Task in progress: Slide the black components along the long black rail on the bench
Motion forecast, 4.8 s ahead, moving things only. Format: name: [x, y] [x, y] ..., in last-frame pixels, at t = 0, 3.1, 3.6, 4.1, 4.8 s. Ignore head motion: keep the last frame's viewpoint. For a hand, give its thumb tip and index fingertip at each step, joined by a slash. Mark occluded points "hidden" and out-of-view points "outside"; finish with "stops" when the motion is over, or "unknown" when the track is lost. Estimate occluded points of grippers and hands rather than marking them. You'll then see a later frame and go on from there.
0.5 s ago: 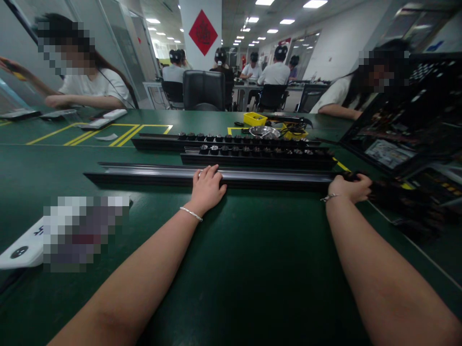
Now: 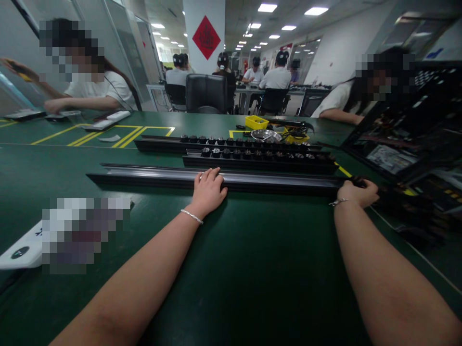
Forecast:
shorter black rail loaded with components: [260, 161] [260, 161] [261, 161] [263, 156] [246, 193]
left hand: [226, 188]/[224, 182] [206, 162]/[204, 159] [193, 162]/[191, 158] [181, 155]/[179, 151] [148, 195]/[151, 190]

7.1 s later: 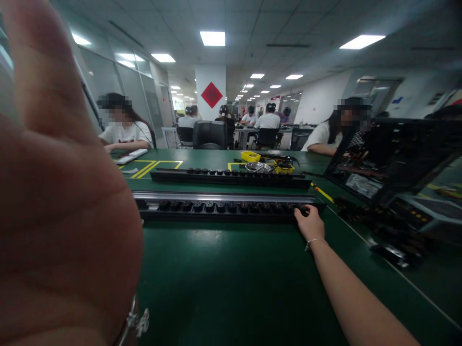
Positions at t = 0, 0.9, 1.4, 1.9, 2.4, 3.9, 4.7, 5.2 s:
small black component: [305, 210] [307, 210] [303, 209] [305, 210] [307, 210] [309, 209] [310, 210] [315, 211]
right hand: [296, 209]/[302, 207] [297, 207]/[305, 207] [297, 208]/[302, 202] [298, 209]/[302, 204] [299, 209]/[304, 205] [301, 209]/[306, 204] [302, 210]/[307, 204] [306, 210]/[311, 206]

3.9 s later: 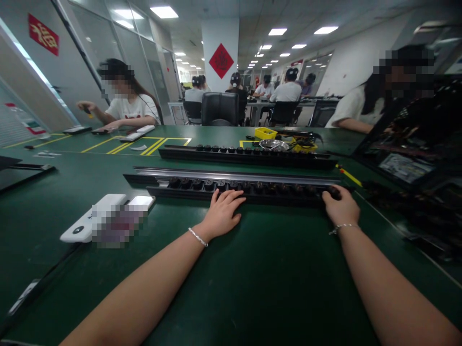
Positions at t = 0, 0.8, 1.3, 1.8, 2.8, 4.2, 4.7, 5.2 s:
small black component: hidden hidden [312, 193] [312, 193] [316, 192] [318, 192] stops

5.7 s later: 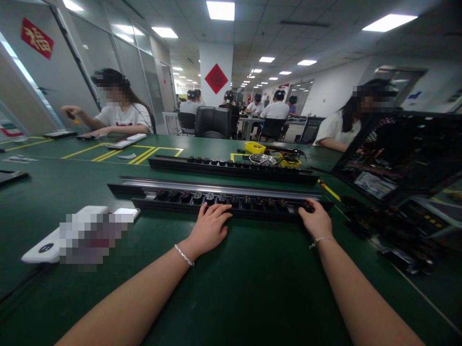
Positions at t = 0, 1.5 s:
small black component: [308, 207] [352, 220]
right hand: [300, 208]/[304, 200] [341, 222]/[349, 218]

